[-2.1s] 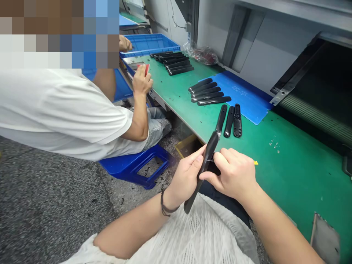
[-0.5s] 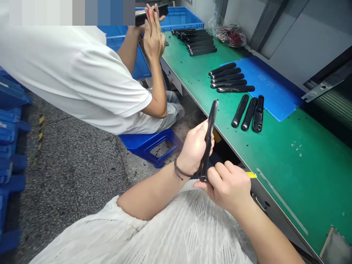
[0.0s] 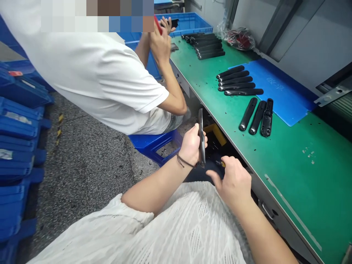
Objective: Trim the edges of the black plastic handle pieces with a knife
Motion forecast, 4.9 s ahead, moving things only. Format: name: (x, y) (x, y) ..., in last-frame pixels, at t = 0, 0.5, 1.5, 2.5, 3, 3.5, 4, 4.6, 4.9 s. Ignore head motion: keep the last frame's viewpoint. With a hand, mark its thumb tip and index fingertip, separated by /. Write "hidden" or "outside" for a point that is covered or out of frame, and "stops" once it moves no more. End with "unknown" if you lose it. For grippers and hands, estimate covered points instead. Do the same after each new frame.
black plastic handle piece: (201, 137) (204, 142) (221, 184) (223, 183) (223, 183) (224, 183) (229, 173) (230, 170) (227, 162)
yellow-handled knife: (224, 165) (216, 170) (251, 182) (261, 175) (269, 174) (277, 173) (259, 181) (254, 187) (249, 192)
left hand: (198, 123)/(204, 127) (203, 127)/(206, 130) (231, 171)/(219, 177) (235, 164)/(235, 176) (237, 167)/(233, 180) (238, 161)/(234, 178) (245, 146)/(238, 163) (243, 139)/(243, 156) (241, 130)/(240, 148)
right hand: (212, 168)/(218, 162) (206, 170)/(208, 167) (217, 203)/(236, 198) (248, 170)/(247, 176) (244, 171)/(255, 175) (243, 170)/(254, 176) (229, 181)/(239, 181) (229, 184)/(236, 188) (217, 194)/(230, 195)

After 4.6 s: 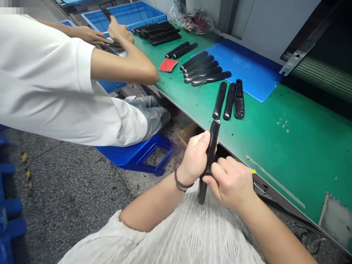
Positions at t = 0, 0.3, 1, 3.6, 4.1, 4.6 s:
black plastic handle piece: (209, 161) (205, 155) (190, 143) (226, 100) stops
yellow-handled knife: (232, 172) (229, 178) (226, 186) hidden hidden outside
left hand: (209, 128)/(216, 144) (204, 119)/(212, 136) (182, 116)/(191, 124) (192, 150)/(200, 150) unknown
right hand: (204, 177)/(217, 178) (195, 191)/(213, 186) (197, 191)/(210, 187) unknown

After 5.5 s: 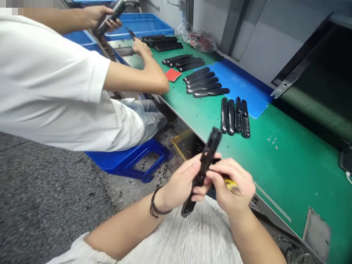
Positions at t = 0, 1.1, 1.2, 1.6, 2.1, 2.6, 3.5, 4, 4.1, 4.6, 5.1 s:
yellow-handled knife: (231, 185) (215, 151) (221, 150) (256, 144) (251, 153) (228, 164) (212, 179) (199, 176) (210, 175) (194, 178) (211, 191)
black plastic handle piece: (202, 172) (180, 150) (187, 150) (206, 165) (207, 170) (202, 162) (190, 149) (176, 145) (172, 145) (179, 148) (188, 180)
left hand: (200, 153)/(216, 155) (182, 140)/(188, 141) (189, 147)/(193, 145) (204, 165)/(212, 162) (207, 162)/(216, 160) (205, 148)/(215, 150) (189, 133)/(199, 135) (170, 131)/(181, 134) (166, 132)/(177, 133) (174, 136)/(182, 139) (189, 171)/(187, 180)
right hand: (213, 174)/(213, 175) (209, 155)/(209, 148) (218, 154)/(212, 155) (216, 160)/(236, 152) (216, 155)/(234, 159) (195, 174)/(212, 168) (178, 197)/(200, 188) (190, 180)/(191, 171) (202, 173)/(192, 161) (182, 178)/(183, 178) (199, 197)/(200, 182)

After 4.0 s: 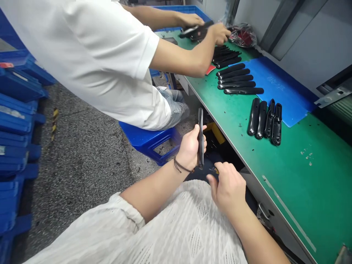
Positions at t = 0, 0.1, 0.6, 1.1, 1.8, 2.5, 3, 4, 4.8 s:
yellow-handled knife: (220, 172) (229, 174) (215, 173) (237, 190) (249, 181) (254, 175) (268, 174) (246, 184) (235, 192)
black plastic handle piece: (201, 137) (197, 136) (203, 141) (211, 173) (218, 175) (219, 177) (226, 179) (225, 175) (212, 155)
left hand: (199, 123)/(207, 127) (195, 122)/(203, 126) (200, 128)/(207, 133) (216, 165)/(209, 173) (222, 165)/(212, 176) (229, 164)/(222, 176) (232, 171)/(223, 183) (231, 144)/(224, 164) (210, 122)/(213, 141)
right hand: (211, 174)/(212, 165) (221, 170)/(213, 156) (204, 170)/(205, 170) (223, 192)/(224, 178) (212, 188)/(230, 191) (242, 173)/(245, 170) (234, 176)/(248, 182) (218, 185)/(227, 187) (203, 195)/(220, 197)

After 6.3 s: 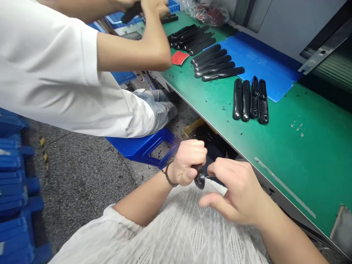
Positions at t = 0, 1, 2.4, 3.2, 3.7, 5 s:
yellow-handled knife: (223, 180) (232, 164) (228, 179) (250, 174) (242, 165) (259, 160)
black plastic handle piece: (199, 175) (201, 163) (206, 172) (213, 164) (212, 164) (215, 163)
left hand: (195, 170)/(195, 172) (195, 147)/(198, 164) (209, 163)/(204, 169) (214, 150)/(206, 168) (220, 155)/(206, 170) (223, 156)/(209, 168)
right hand: (199, 202)/(212, 183) (204, 172)/(212, 172) (202, 199)/(216, 184) (208, 177)/(228, 181) (223, 173)/(231, 165) (222, 168)/(240, 167)

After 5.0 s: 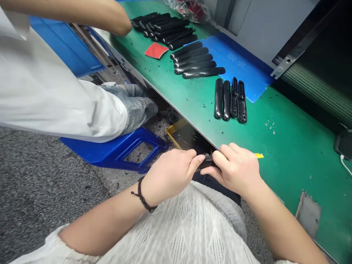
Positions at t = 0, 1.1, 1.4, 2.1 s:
yellow-handled knife: (238, 158) (244, 159) (236, 162) (296, 138)
black plastic handle piece: (195, 164) (193, 160) (183, 159) (214, 112)
left hand: (203, 155)/(189, 169) (200, 151)/(188, 165) (207, 160)/(193, 161) (211, 121)/(213, 101)
right hand: (202, 168)/(221, 165) (227, 152)/(229, 157) (218, 156)/(217, 152) (276, 129)/(280, 137)

